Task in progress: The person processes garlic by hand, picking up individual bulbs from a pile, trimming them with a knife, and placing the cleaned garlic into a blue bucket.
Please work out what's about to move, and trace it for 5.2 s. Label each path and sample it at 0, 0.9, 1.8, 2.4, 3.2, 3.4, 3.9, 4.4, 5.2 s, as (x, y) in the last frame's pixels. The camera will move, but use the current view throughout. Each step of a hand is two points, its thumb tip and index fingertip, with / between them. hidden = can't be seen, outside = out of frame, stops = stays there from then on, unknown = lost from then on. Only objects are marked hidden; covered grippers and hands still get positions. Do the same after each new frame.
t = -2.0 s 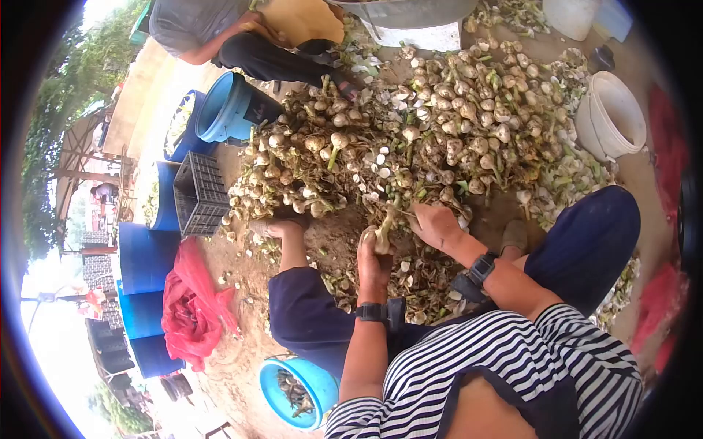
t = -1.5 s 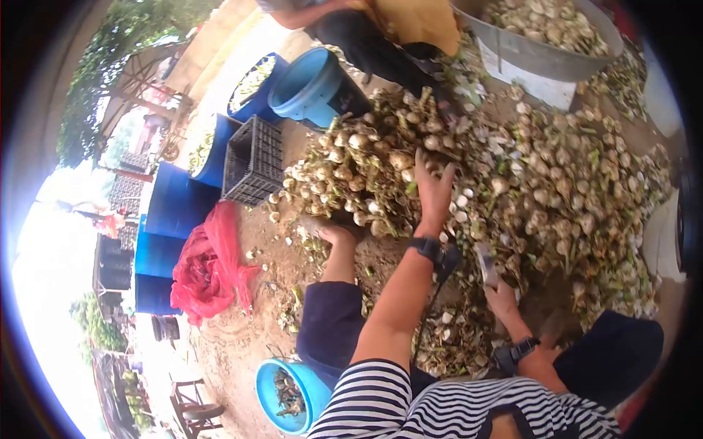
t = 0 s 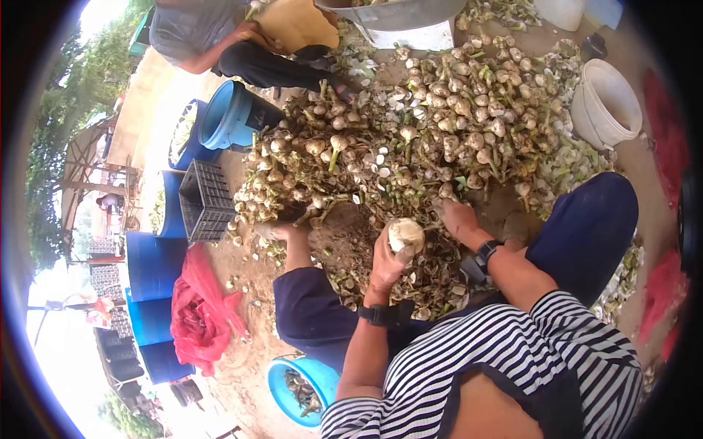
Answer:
knife: (433, 206) (412, 216) (419, 201) (385, 225) (383, 190) (439, 208) (423, 197) (416, 190) (440, 201)
garlic bulb: (405, 235) (334, 117) hidden hidden hidden hidden hidden hidden hidden
garlic bulb: hidden hidden (356, 202) (382, 221) (369, 233) (365, 228) hidden hidden hidden
garlic bulb: hidden hidden (334, 223) (334, 223) (334, 223) (334, 223) (334, 223) (344, 184) (403, 232)
left hand: (416, 244)/(402, 219) (324, 128)/(328, 107) (360, 207)/(348, 198) (392, 228)/(392, 223) (364, 230)/(372, 227) (357, 219)/(366, 219) (325, 198)/(314, 209) (353, 189)/(341, 178) (414, 246)/(410, 221)
right hand: (440, 214)/(443, 208) (421, 235)/(427, 236) (423, 219)/(427, 215) (408, 227)/(407, 220) (402, 203)/(404, 197) (438, 222)/(442, 219) (427, 215)/(430, 212) (421, 207)/(427, 204) (440, 215)/(444, 210)

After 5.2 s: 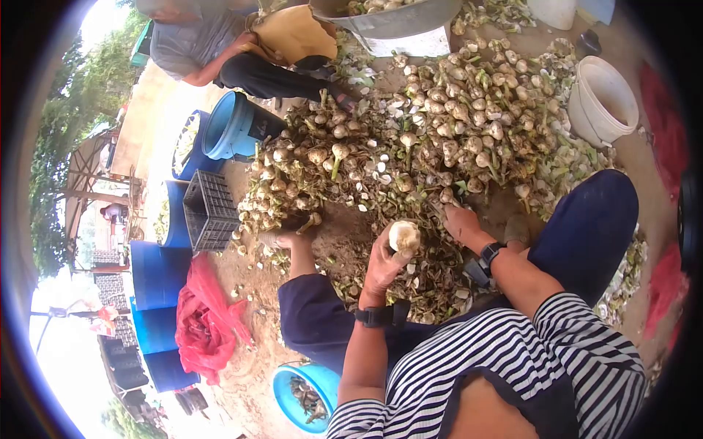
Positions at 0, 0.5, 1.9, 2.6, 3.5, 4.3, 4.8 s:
knife: (442, 205) (398, 200) (404, 199) (422, 209) (420, 207) (398, 202) (394, 232)
garlic bulb: (404, 236) (371, 234) hidden hidden hidden hidden hidden
garlic bulb: (315, 218) (315, 218) (381, 200) (400, 228) hidden hidden hidden
garlic bulb with green stem: (341, 151) (341, 151) (341, 151) (341, 151) (341, 151) (381, 211) (388, 234)
left hand: (414, 249)/(410, 225) (377, 235)/(370, 227) (389, 202)/(386, 197) (409, 243)/(395, 215) (387, 164)/(362, 146) (387, 209)/(385, 205) (402, 233)/(400, 231)
right hand: (442, 219)/(445, 214) (403, 208)/(407, 202) (415, 212)/(418, 204) (437, 227)/(441, 224) (430, 222)/(436, 224) (411, 214)/(414, 208) (414, 234)/(416, 230)

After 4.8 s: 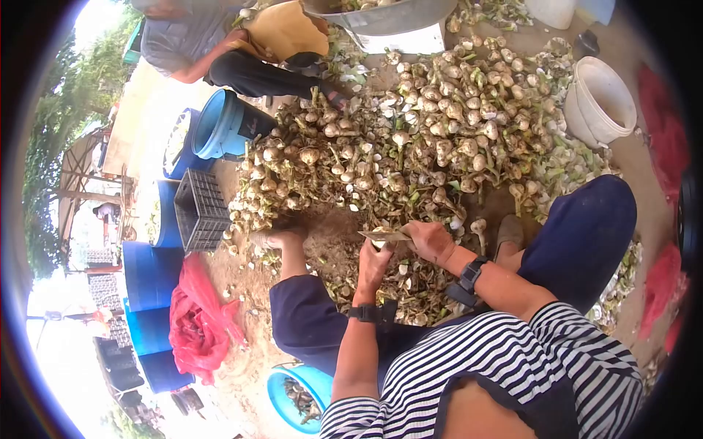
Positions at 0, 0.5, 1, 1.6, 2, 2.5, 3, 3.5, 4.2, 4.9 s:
knife: (386, 235) (396, 198) (412, 209) (425, 194) (396, 191) (430, 212) (392, 207) (414, 213) (413, 206) (370, 247)
garlic bulb with green stem: (380, 237) (357, 236) (342, 156) hidden hidden hidden hidden hidden hidden hidden
garlic bulb: hidden hidden hidden (370, 184) (376, 202) (401, 244) (362, 238) hidden hidden hidden
garlic bulb: hidden hidden hidden hidden hidden hidden hidden hidden (373, 219) (367, 241)
left hand: (394, 236)/(392, 233) (369, 243)/(357, 226) (329, 151)/(344, 145) (369, 191)/(371, 176) (381, 206)/(377, 198) (412, 262)/(406, 224) (362, 235)/(361, 228) (383, 187)/(376, 170) (386, 227)/(372, 223) (384, 249)/(380, 242)
right hand: (407, 237)/(408, 232) (412, 215)/(415, 209) (424, 230)/(428, 229) (427, 212)/(430, 212) (410, 208)/(413, 203) (433, 221)/(436, 217) (399, 211)/(400, 205) (424, 230)/(430, 231) (420, 225)/(423, 222) (394, 247)/(396, 241)

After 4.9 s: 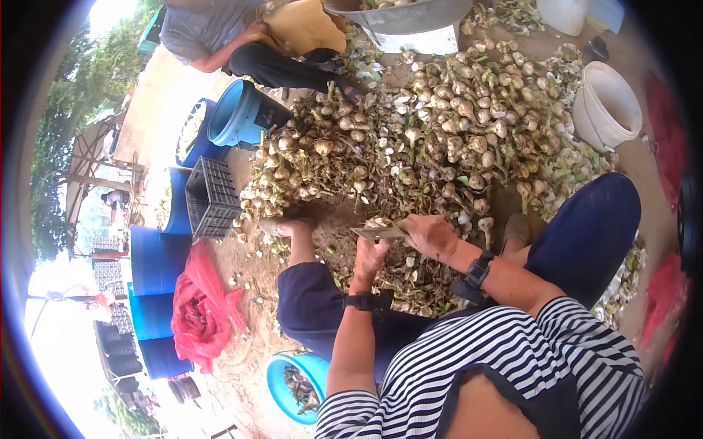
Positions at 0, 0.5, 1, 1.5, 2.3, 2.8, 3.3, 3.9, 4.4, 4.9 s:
knife: (380, 232) (415, 204) (439, 212) (420, 203) (387, 210) (422, 203) (419, 204) (424, 204) (410, 193) (438, 209)
garlic bulb: (359, 187) (359, 187) (359, 187) (359, 187) (392, 207) (399, 216) (389, 221) hidden hidden hidden
garlic bulb: (359, 172) (359, 172) (359, 172) (359, 172) (359, 172) (359, 172) (359, 172) (372, 184) (385, 197) (410, 222)
left hand: (394, 234)/(389, 228) (381, 241)/(368, 221) (373, 216)/(370, 207) (364, 192)/(350, 196) (404, 213)/(397, 207) (404, 233)/(394, 202) (392, 216)/(394, 211) (371, 176)/(352, 168) (388, 194)/(388, 193) (416, 229)/(409, 213)
right hand: (404, 232)/(405, 227) (425, 218)/(429, 212) (445, 225)/(447, 223) (427, 219)/(430, 217) (411, 214)/(413, 209) (436, 219)/(440, 215) (429, 217)/(433, 212) (431, 220)/(433, 220) (421, 210)/(424, 206) (443, 216)/(447, 214)

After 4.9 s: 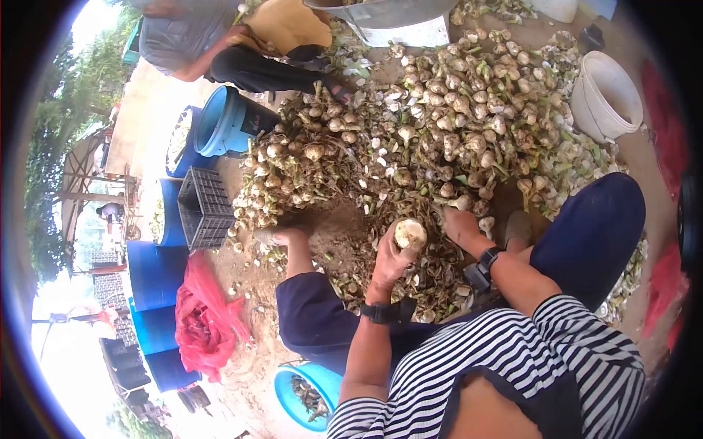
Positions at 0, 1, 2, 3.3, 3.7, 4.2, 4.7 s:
knife: (437, 213) (417, 210) (396, 213) (379, 206) (414, 211) (422, 206) (397, 196)
garlic bulb: hidden hidden (378, 218) (371, 243) (286, 29) hidden hidden
left hand: (417, 243)/(408, 224) (377, 158)/(350, 148) (387, 219)/(380, 211) (360, 240)/(365, 231) (282, 77)/(279, 66) (329, 188)/(312, 185) (378, 204)/(373, 200)
right hand: (443, 220)/(447, 217) (427, 228)/(432, 227) (407, 218)/(410, 214) (404, 217)/(408, 210) (425, 232)/(431, 229) (426, 221)/(429, 219) (412, 214)/(418, 208)

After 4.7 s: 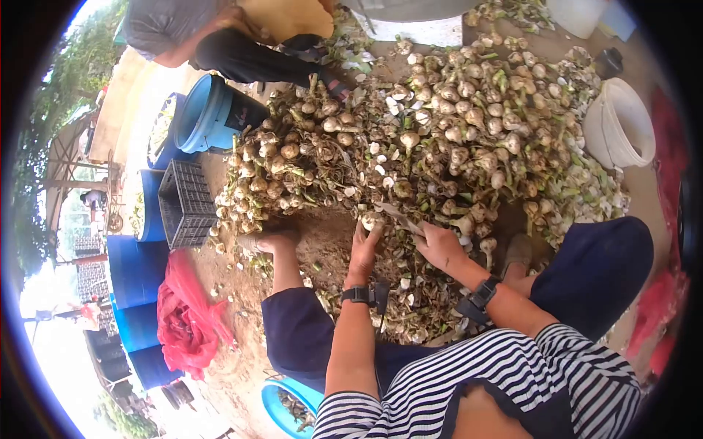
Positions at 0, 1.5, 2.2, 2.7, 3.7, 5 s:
knife: (400, 217) (417, 229) (406, 219) (389, 260) (414, 232) (397, 240)
garlic bulb: hidden hidden (336, 208) (389, 257) (325, 113) hidden
left hand: (378, 224)/(371, 216) (332, 177)/(308, 175) (349, 214)/(335, 203) (405, 266)/(399, 257) (314, 127)/(325, 101) (407, 259)/(400, 248)
right hand: (416, 239)/(422, 232) (426, 248)/(432, 247) (417, 239)/(420, 232) (414, 260)/(416, 256) (427, 254)/(432, 253) (425, 245)/(427, 240)

